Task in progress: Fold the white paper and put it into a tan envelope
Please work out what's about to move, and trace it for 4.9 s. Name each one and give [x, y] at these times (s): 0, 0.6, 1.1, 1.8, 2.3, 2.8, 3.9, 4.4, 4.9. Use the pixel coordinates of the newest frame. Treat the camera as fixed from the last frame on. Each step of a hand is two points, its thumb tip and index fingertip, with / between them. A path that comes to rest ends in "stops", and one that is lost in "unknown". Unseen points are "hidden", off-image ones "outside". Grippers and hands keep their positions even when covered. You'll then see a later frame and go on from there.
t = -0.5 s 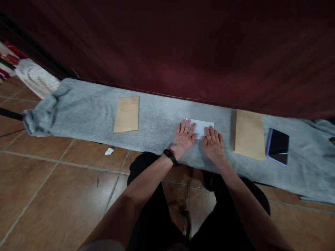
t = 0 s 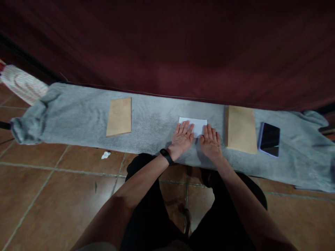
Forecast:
left hand: [192, 134]/[192, 124] [186, 128]/[184, 118] [185, 128]/[184, 118] [179, 135]/[184, 130] [185, 121]/[183, 121] [187, 130]/[185, 129] [188, 133]/[190, 125] [186, 132]/[189, 124] [188, 129]/[191, 124]
right hand: [202, 137]/[205, 127] [204, 136]/[207, 127] [190, 141]/[190, 131] [195, 139]/[194, 131] [213, 124]/[210, 129] [210, 125]/[213, 118] [192, 136]/[191, 126] stops

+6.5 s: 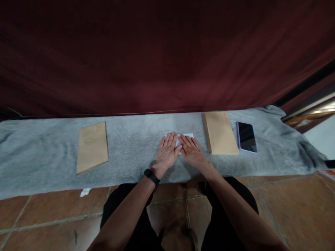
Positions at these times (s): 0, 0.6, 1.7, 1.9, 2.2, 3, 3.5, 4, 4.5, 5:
left hand: [179, 147]/[177, 136] [180, 148]/[177, 137] [176, 147]/[172, 135] [176, 147]/[170, 135] [178, 149]/[170, 136] [168, 140]/[170, 135] [164, 144]/[168, 144] [164, 157]/[172, 154] [172, 157]/[174, 149] [179, 153]/[174, 140]
right hand: [181, 149]/[178, 139] [185, 148]/[183, 138] [183, 147]/[183, 136] [182, 146]/[184, 136] [183, 146]/[185, 135] [190, 136]/[186, 136] [190, 141]/[185, 140] [183, 147]/[177, 142] [177, 151]/[174, 142] [181, 150]/[177, 140]

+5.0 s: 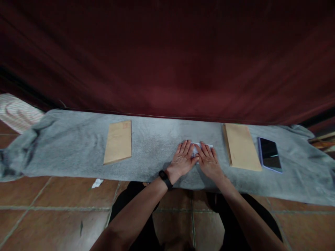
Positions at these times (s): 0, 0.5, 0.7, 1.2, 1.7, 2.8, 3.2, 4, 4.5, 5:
left hand: [198, 159]/[193, 146] [196, 157]/[194, 145] [198, 160]/[195, 146] [197, 161]/[198, 150] [197, 161]/[198, 150] [186, 159]/[187, 148] [197, 174]/[196, 158] [196, 175]/[196, 160] [187, 164]/[193, 159] [189, 148]/[188, 151]
right hand: [199, 156]/[196, 147] [200, 157]/[198, 146] [201, 157]/[200, 147] [207, 158]/[208, 147] [204, 166]/[204, 155] [197, 159]/[200, 150] [200, 160]/[202, 150] [198, 157]/[199, 147] [201, 168]/[200, 157] [213, 152]/[211, 152]

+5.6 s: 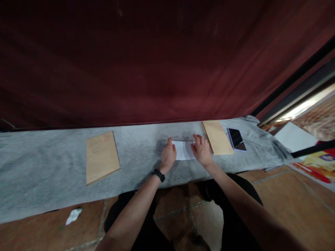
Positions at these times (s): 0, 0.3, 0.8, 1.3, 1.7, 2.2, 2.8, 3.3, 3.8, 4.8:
left hand: [172, 146]/[172, 139] [172, 146]/[172, 142] [190, 156]/[184, 145] [189, 157]/[181, 145] [190, 157]/[181, 145] [187, 155]/[181, 144] [183, 155]/[176, 144] [183, 155]/[176, 144] [177, 153]/[172, 144] [177, 161]/[176, 153]
right hand: [192, 145]/[192, 136] [183, 155]/[181, 147] [186, 157]/[182, 148] [187, 155]/[184, 146] [188, 153]/[185, 146] [186, 153]/[184, 144] [190, 152]/[192, 142] [191, 151]/[190, 141] [184, 153]/[183, 144] [189, 146]/[184, 142]

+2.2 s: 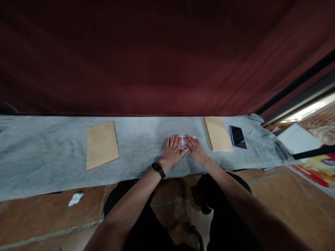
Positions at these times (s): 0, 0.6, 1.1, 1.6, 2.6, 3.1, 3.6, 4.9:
folded white paper: [184, 144] [185, 144] [185, 144] [184, 144] [189, 145] [189, 140] [187, 148] [189, 146]
tan envelope with red markings: [102, 145] [102, 145] [102, 145] [102, 145] [102, 145] [102, 145] [102, 145] [110, 144]
left hand: [186, 150]/[181, 138] [182, 149]/[176, 138] [182, 149]/[176, 138] [176, 147]/[172, 138] [176, 154]/[175, 146] [169, 142]/[167, 131] [181, 160]/[178, 151] [108, 153]/[106, 154]
right hand: [186, 147]/[184, 139] [190, 147]/[192, 137] [191, 146]/[191, 136] [183, 148]/[183, 138] [189, 141]/[184, 136] [188, 144]/[185, 146] [185, 153]/[181, 150] [181, 152]/[181, 142]

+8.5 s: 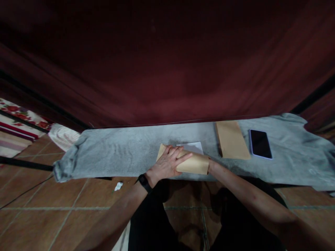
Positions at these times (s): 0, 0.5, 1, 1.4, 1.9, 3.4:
folded white paper: [191, 149] [191, 149] [191, 149] [191, 149] [186, 152] [193, 140]
tan envelope with red markings: [183, 161] [182, 162] [175, 160] [161, 151] [162, 153] [169, 151]
left hand: [181, 173]/[189, 156] [178, 174]/[184, 155] [175, 169]/[182, 152] [163, 162]/[163, 141] [164, 164]/[163, 142] [169, 160]/[174, 141]

